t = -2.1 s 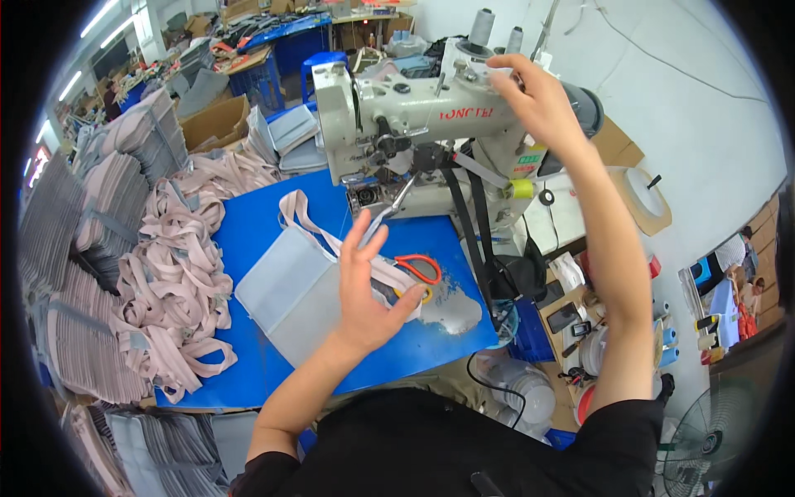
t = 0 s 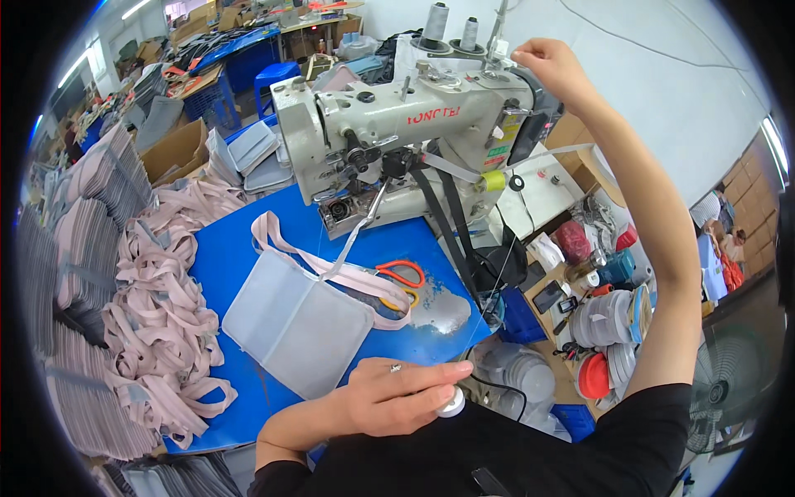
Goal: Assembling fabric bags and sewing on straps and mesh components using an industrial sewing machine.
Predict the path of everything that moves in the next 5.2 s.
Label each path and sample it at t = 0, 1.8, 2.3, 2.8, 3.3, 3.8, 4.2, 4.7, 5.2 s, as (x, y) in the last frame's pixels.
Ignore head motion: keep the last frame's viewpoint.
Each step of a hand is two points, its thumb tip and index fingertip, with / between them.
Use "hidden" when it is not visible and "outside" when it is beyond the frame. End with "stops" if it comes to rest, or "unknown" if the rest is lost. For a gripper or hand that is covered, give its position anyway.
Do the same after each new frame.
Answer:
small metal bobbin: (452, 401) (484, 354) (471, 356) (471, 361) (479, 359) (482, 344) (477, 339) (463, 345) (387, 407)
left hand: (442, 392)/(454, 385) (488, 359)/(481, 342) (476, 366)/(481, 348) (477, 366)/(477, 351) (477, 367)/(480, 350) (477, 355)/(478, 339) (478, 350)/(478, 335) (464, 354)/(466, 339) (394, 403)/(387, 387)

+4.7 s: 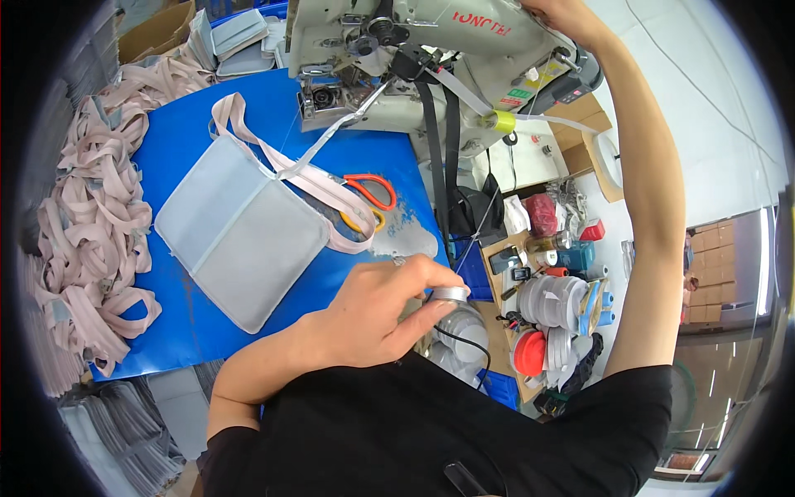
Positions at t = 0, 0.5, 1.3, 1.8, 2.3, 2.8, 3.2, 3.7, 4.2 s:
small metal bobbin: (448, 293) (359, 372) hidden hidden (166, 350) (330, 215) (328, 107) (321, 97) (322, 97)
red and yellow scissors: (363, 196) (363, 196) (378, 214) (490, 201) (528, 108) (414, 212) (380, 216) stops
left hand: (443, 303)/(452, 286) (364, 364)/(363, 343) unknown
right hand: outside (536, 6)/outside (389, 241)/(387, 210) (476, 224)/(453, 169) (519, 97)/(477, 78) (403, 229)/(415, 204) (336, 117)/(342, 111) (332, 117)/(330, 106) (323, 164)/(324, 157)

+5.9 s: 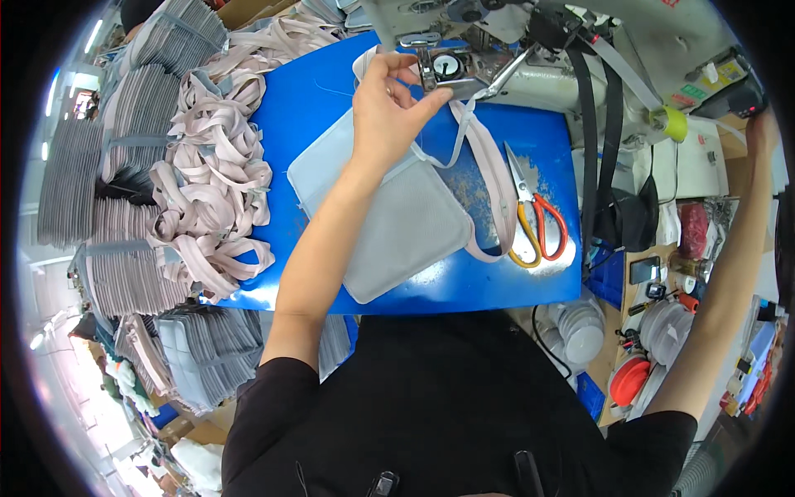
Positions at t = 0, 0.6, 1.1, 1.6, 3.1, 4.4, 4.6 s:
gray mesh bag panel: (379, 211) (379, 211) (379, 211) (379, 211) (363, 241) (340, 219) (344, 224)
gray binding tape: (461, 130) (461, 130) (461, 130) (461, 130) (461, 130) (428, 100) (422, 102)
swing-out metal binder attachment: (508, 72) (508, 72) (508, 72) (508, 72) (508, 72) (474, 65) (464, 66)
left hand: (448, 96)/(415, 67) (431, 72)/(418, 63) (423, 92)/(416, 89) (403, 111)/(398, 109) (420, 118)/(417, 117) (412, 135)/(411, 124) (416, 137)/(413, 126)

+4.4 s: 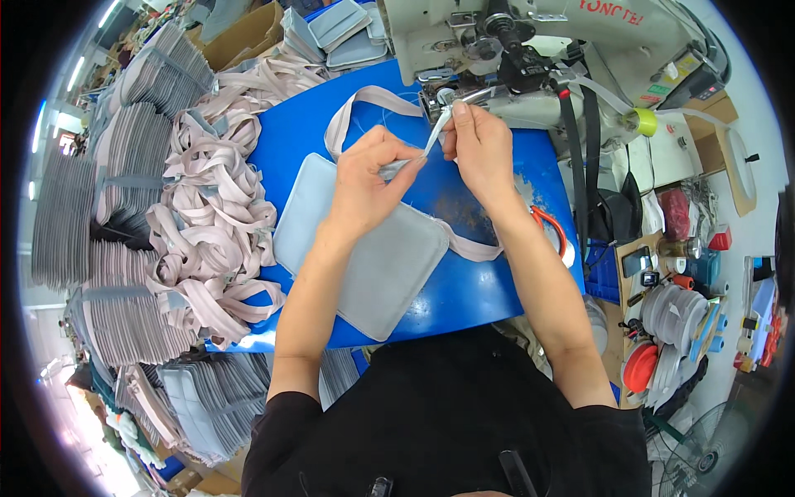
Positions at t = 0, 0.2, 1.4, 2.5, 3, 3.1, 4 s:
gray mesh bag panel: (363, 248) (365, 252) (343, 237) (376, 191) (396, 196) (397, 193) (358, 196)
gray binding tape: (436, 130) (433, 135) (398, 133) (412, 116) (414, 112) (418, 112) (412, 121)
left hand: (421, 164)/(420, 154) (424, 166)/(421, 155) (381, 165)/(360, 161) (403, 134)/(386, 123) (428, 133)/(417, 108) (426, 132)/(412, 119) (399, 145)/(369, 138)
right hand: (456, 102)/(448, 128) (448, 111)/(437, 134) (617, 118)/(623, 132) (567, 103)/(581, 63) (562, 103)/(560, 81) (564, 102)/(562, 87) (595, 105)/(597, 114)

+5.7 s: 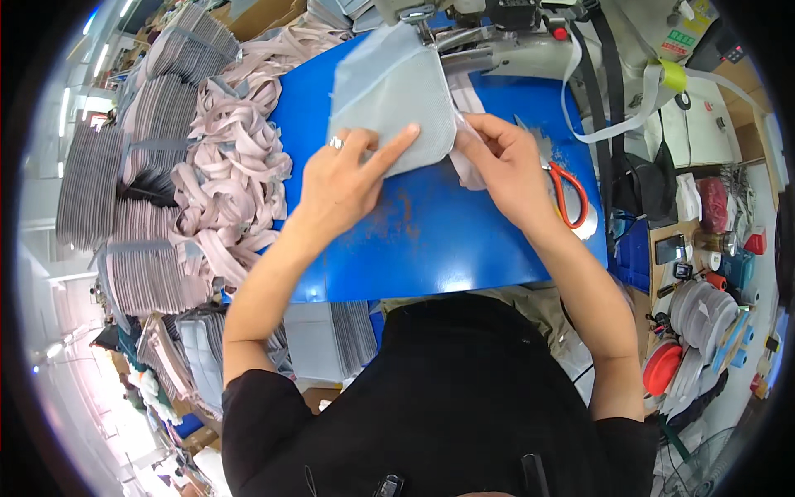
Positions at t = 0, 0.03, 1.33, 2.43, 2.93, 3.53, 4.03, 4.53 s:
gray mesh bag panel: (393, 102) (389, 104) (317, 44) (381, 102) (380, 47) (294, 132) (433, 189) (402, 141)
pink zipper strap: (468, 139) (467, 139) (441, 108) (468, 163) (438, 120) (440, 113) (469, 148) (449, 141)
left hand: (383, 167)/(423, 129) (373, 163)/(420, 129) (365, 71)/(406, 51) (370, 172)/(421, 129) (345, 76)/(407, 62) (383, 89)/(402, 68) (446, 83)/(443, 62) (398, 226)/(452, 187)
right hand: (459, 145)/(448, 119) (456, 143)/(446, 122) (434, 78)/(426, 73) (456, 119)/(443, 99) (436, 79)/(430, 68) (439, 78)/(435, 69) (440, 84)/(436, 69) (457, 119)/(440, 103)

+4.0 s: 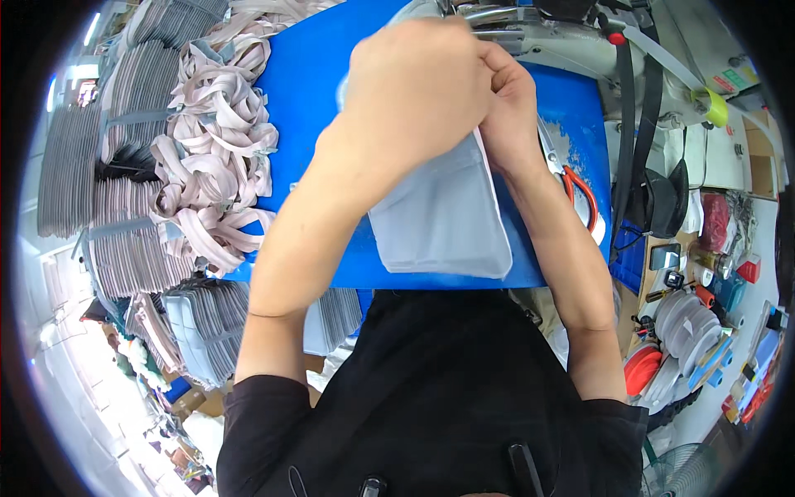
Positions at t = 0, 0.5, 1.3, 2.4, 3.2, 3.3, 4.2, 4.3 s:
gray mesh bag panel: (435, 186) (404, 131) (398, 25) (376, 93) (405, 75) (403, 85) (368, 39) (366, 30)
pink zipper strap: (482, 143) (460, 133) (423, 118) (477, 127) (438, 159) (450, 146) (441, 99) (439, 89)
left hand: (465, 66)/(464, 39) (393, 229)/(460, 195) (351, 39)/(427, 22) (459, 160)/(496, 72) (412, 128)/(427, 94) (430, 143)/(451, 112) (442, 84)/(456, 64) (443, 59)/(470, 41)
right hand: (455, 64)/(452, 44) (473, 111)/(453, 87) (454, 56)/(447, 41) (474, 117)/(480, 77) (465, 95)/(476, 51) (465, 121)/(473, 80) (452, 64)/(447, 50) (453, 53)/(453, 44)

